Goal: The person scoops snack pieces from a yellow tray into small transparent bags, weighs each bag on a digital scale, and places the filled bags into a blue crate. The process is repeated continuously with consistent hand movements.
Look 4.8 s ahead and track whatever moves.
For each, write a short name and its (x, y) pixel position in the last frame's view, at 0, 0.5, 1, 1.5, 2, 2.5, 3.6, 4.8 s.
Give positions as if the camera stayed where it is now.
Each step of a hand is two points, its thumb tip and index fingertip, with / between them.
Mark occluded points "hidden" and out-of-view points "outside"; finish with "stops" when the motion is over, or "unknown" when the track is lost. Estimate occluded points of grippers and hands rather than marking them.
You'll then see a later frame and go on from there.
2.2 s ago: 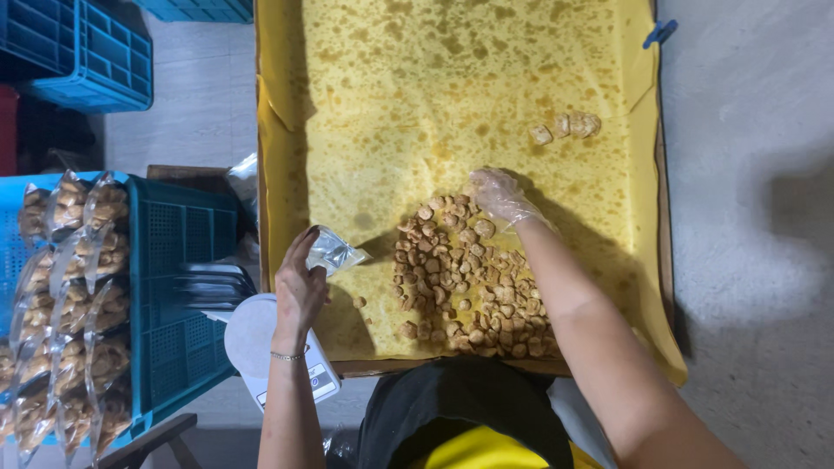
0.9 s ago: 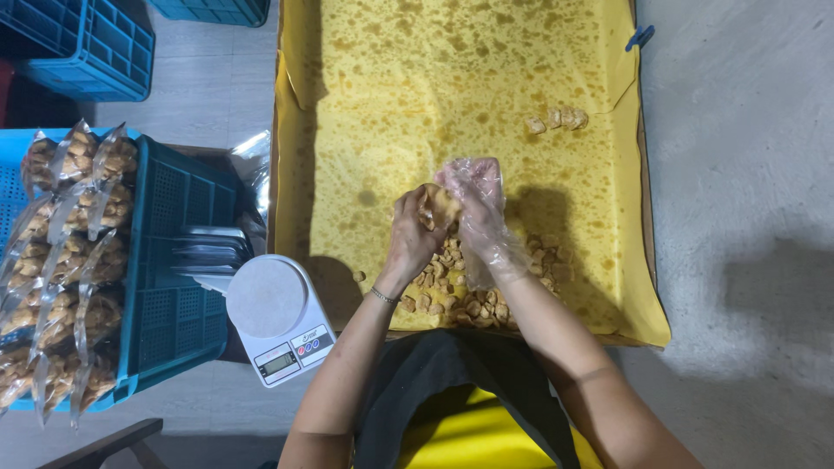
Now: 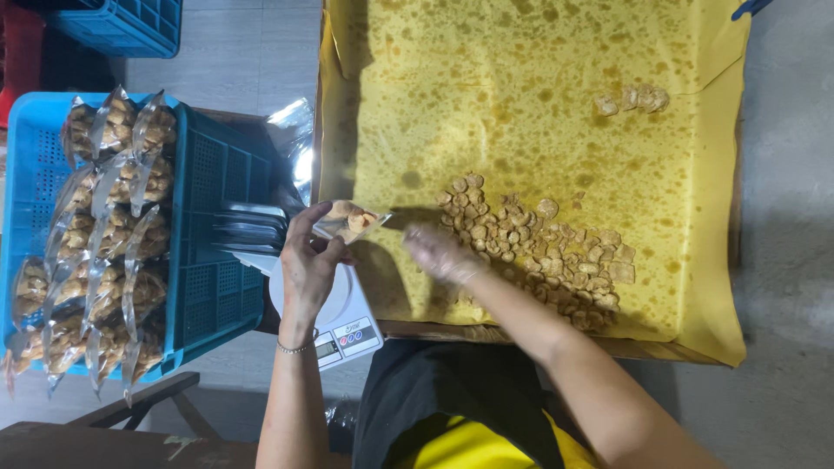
transparent stand-up snack bag: (349, 221) (361, 226) (427, 220) (516, 213) (492, 223) (425, 221) (532, 206) (462, 212)
golden snack pieces: (541, 254) (540, 264) (539, 278) (548, 302) (548, 302) (566, 273) (555, 293) (562, 261)
left hand: (337, 241)/(329, 206) (350, 244)/(341, 210) (418, 243)/(414, 198) (524, 238)/(511, 188) (477, 234)/(490, 201) (414, 239)/(413, 197) (536, 232)/(516, 178) (447, 226)/(454, 184)
right hand: (409, 241)/(413, 252) (439, 259)/(435, 218) (500, 196)/(495, 193) (582, 215)/(547, 193) (585, 187)/(569, 165) (455, 307)/(438, 275) (586, 182)/(598, 156) (507, 237)/(490, 222)

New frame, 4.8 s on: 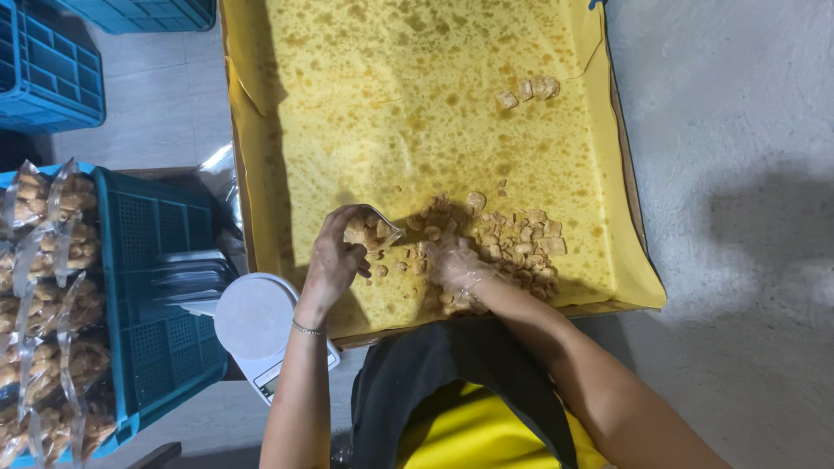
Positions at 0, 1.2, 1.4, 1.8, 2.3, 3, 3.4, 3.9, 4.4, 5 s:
transparent stand-up snack bag: (371, 231) (406, 197) (412, 194) (391, 205) (368, 228) (297, 259) (184, 339) (171, 362) (171, 370) (171, 370)
left hand: (360, 247)/(359, 207) (404, 221)/(386, 178) (402, 214)/(393, 178) (381, 218)/(381, 184) (349, 239)/(354, 203) (281, 289)/(275, 241) (150, 387)/(121, 340) (131, 404)/(103, 372) outside outside
right hand: (440, 245)/(423, 234) (437, 148)/(451, 132) (437, 153)/(453, 136) (452, 142)/(465, 128) (448, 150)/(458, 141) (424, 194)/(420, 176) (407, 216)/(398, 210) (397, 243)/(391, 233) (283, 260)/(273, 247) (93, 426)/(60, 402)

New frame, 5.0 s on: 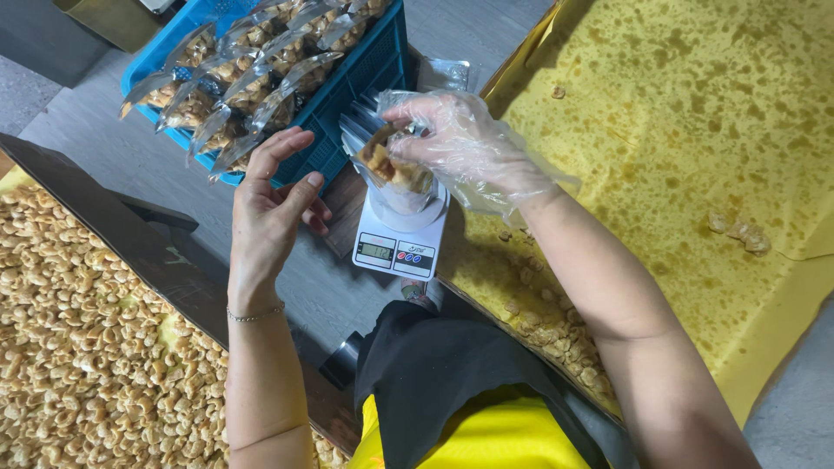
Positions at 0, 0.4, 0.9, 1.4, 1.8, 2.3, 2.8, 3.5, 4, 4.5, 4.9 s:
transparent stand-up snack bag: (395, 165) (395, 165) (481, 138) (677, 150) (658, 189) (651, 190) (653, 181) (658, 186) (614, 268) (585, 296) (583, 297)
left hand: (317, 178)/(310, 140) (377, 191)/(370, 142) (463, 93)/(456, 90) (706, 118)/(682, 108) (693, 148)/(693, 133) (675, 173)/(679, 159) (677, 151)/(677, 143) (700, 164)/(691, 154) (640, 219)/(622, 217) (602, 238)/(588, 227) (595, 233)/(582, 230)
right hand: (390, 149)/(383, 114) (516, 177)/(521, 177) (548, 237)/(537, 220) (684, 215)/(648, 201) (668, 244)/(656, 216) (667, 244)/(649, 219) (660, 242)/(650, 218) (645, 244)/(631, 218) (747, 267)/(683, 229) (643, 249)/(618, 228) (654, 249)/(620, 230)

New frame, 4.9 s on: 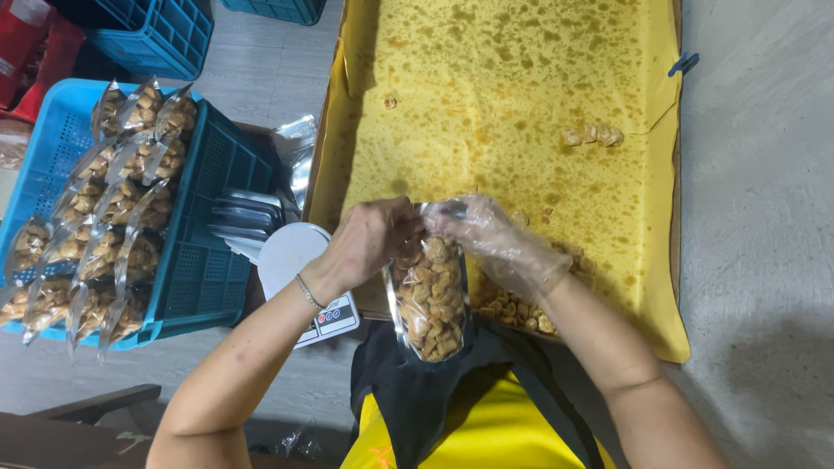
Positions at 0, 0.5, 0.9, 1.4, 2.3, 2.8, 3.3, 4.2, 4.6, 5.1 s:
transparent stand-up snack bag: (429, 287) (424, 287) (420, 288) (408, 278) outside (36, 225) (21, 204) stops
left hand: (415, 226)/(405, 229) (415, 218)/(412, 213) (429, 227)/(419, 216) (361, 233)/(344, 231) outside (53, 247)/(25, 218) (64, 229)/(48, 221) (378, 202)/(378, 188) (351, 243)/(354, 233) (255, 232)/(251, 241)
right hand: (429, 225)/(419, 217) (434, 217)/(421, 213) (436, 217)/(434, 222) (420, 212)/(415, 217) outside (54, 209)/(37, 208) (95, 185)/(66, 175) (301, 215)/(297, 196) (315, 170)/(318, 162) (426, 234)/(429, 224)

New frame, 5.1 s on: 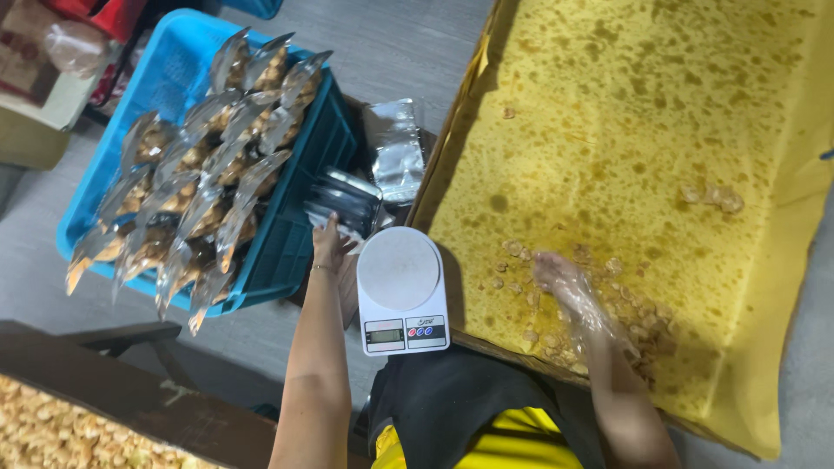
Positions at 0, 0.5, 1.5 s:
transparent stand-up snack bag: (334, 231) (317, 235) (610, 227)
left hand: (334, 213)/(324, 219) (318, 227)/(318, 236) (582, 256)/(579, 249)
right hand: (533, 269)/(533, 255) (571, 284)/(573, 271) (603, 258)/(590, 264)

